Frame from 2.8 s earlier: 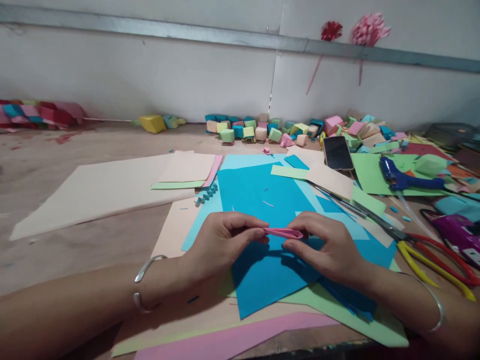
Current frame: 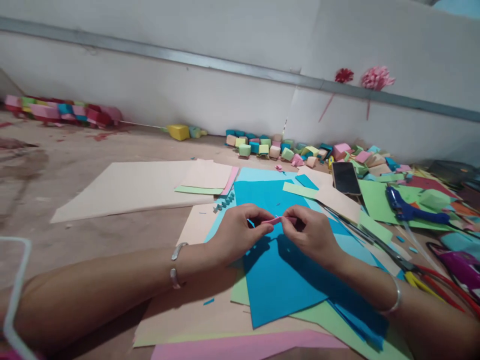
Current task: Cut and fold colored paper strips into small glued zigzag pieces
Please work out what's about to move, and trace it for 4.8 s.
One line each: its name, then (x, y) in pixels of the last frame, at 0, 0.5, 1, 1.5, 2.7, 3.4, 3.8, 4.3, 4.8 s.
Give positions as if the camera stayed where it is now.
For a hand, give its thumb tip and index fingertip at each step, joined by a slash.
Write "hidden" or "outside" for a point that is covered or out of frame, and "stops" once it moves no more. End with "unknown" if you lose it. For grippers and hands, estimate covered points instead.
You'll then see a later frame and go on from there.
left hand: (275, 224)/(276, 223) (272, 230)/(278, 225) (271, 230)/(281, 228) (269, 225)/(280, 225) (273, 225)/(273, 224) (283, 231)/(278, 228) (270, 225)/(276, 225) (276, 226)/(280, 225) (274, 230)/(278, 230)
right hand: (286, 220)/(286, 227) (283, 222)/(282, 228) (283, 222)/(283, 231) (277, 224)/(273, 223) (275, 223)/(272, 218) (280, 218)/(281, 226) (282, 224)/(281, 228) (288, 225)/(282, 230) (282, 229)/(278, 232)

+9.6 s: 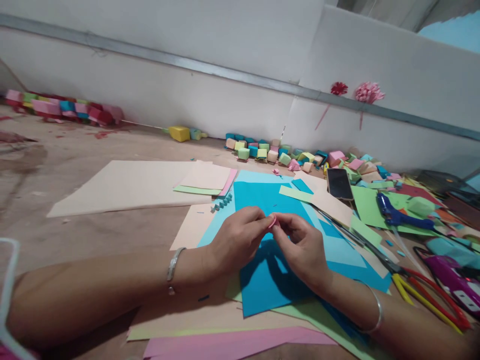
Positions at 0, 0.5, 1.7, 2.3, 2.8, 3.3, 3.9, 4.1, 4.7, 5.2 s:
pink paper strip: (272, 221) (273, 227) (270, 226) (268, 227) (269, 226) (270, 228) (270, 231) (271, 232) (270, 230) (272, 236)
left hand: (269, 227)/(277, 223) (269, 231)/(284, 221) (271, 231)/(270, 226) (274, 226)/(269, 222) (275, 228)/(272, 223) (276, 231)/(274, 218) (271, 236)/(277, 225) (273, 238)/(278, 228) (271, 232)/(276, 212) (275, 240)/(279, 217)
right hand: (273, 226)/(270, 218) (273, 232)/(271, 219) (273, 230)/(274, 231) (273, 230)/(273, 226) (277, 226)/(274, 221) (275, 226)/(275, 219) (279, 231)/(274, 234) (279, 232)/(273, 230) (281, 230)/(278, 226) (279, 232)/(279, 233)

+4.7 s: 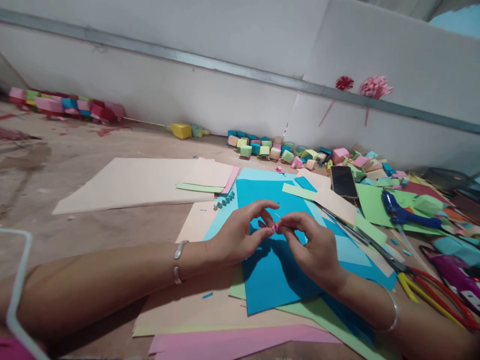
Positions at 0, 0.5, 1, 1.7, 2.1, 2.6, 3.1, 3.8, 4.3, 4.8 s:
pink paper strip: (274, 228) (276, 233) (276, 226) (273, 226) (271, 223) (272, 220) (273, 226) (273, 230) (276, 232) (275, 240)
left hand: (274, 230)/(279, 210) (279, 237)/(283, 215) (276, 228)/(279, 208) (272, 227)/(274, 224) (274, 224)/(274, 216) (273, 217)/(271, 212) (275, 221)/(273, 223) (271, 228)/(274, 228) (285, 232)/(276, 227) (283, 234)/(276, 233)
right hand: (285, 228)/(281, 224) (283, 230)/(283, 230) (279, 226)/(276, 221) (277, 227)/(276, 223) (276, 226)/(276, 229) (277, 227)/(273, 226) (276, 230)/(273, 231) (274, 229)/(275, 233) (277, 229)/(280, 227) (281, 232)/(281, 229)

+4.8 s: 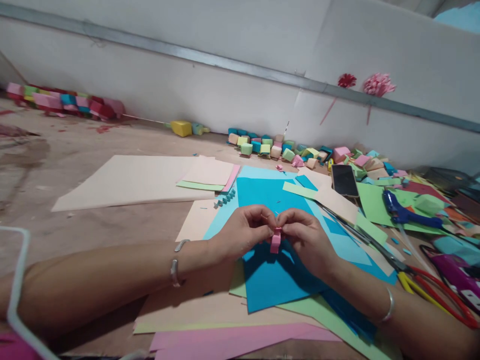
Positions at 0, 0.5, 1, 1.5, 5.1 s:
pink paper strip: (276, 239) (274, 239) (281, 223) (277, 216) (281, 234)
blue hot glue gun: (398, 212) (398, 212) (398, 212) (398, 212) (353, 245)
left hand: (285, 232)/(277, 231) (281, 233)/(278, 231) (286, 231)/(279, 220) (271, 216)/(276, 216) (273, 233)/(279, 235)
right hand: (282, 230)/(282, 228) (276, 228)/(280, 224) (283, 219)/(284, 216) (283, 215)/(282, 203) (321, 268)/(322, 249)

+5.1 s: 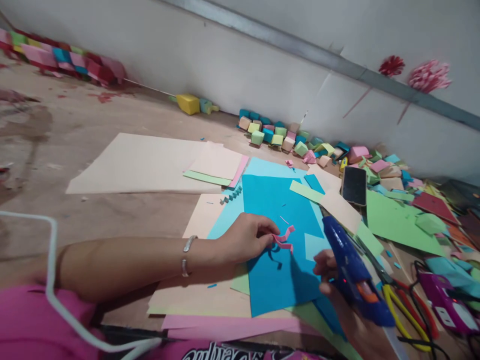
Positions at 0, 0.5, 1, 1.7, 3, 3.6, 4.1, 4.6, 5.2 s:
pink paper strip: (283, 240) (290, 261) (290, 256) (285, 243) (285, 253) (284, 254) (287, 252) (296, 268) (299, 269)
blue hot glue gun: (351, 266) (328, 244) (329, 244) (344, 304) (336, 306) (337, 307) (350, 306) (341, 257) (342, 260)
left hand: (276, 239)/(281, 239) (289, 269)/(289, 272) (288, 264)/(287, 264) (268, 245)/(276, 254) (277, 249)/(279, 260) (274, 248)/(280, 262) (276, 246)/(281, 258) (283, 265)/(285, 265) (292, 279)/(290, 275)
right hand: (316, 282)/(320, 264) (298, 256)/(305, 252) (302, 256)/(305, 255) (322, 308)/(328, 308) (319, 306)/(336, 324) (320, 307)/(336, 324) (327, 304)/(343, 316) (295, 270)/(309, 266) (294, 272)/(307, 269)

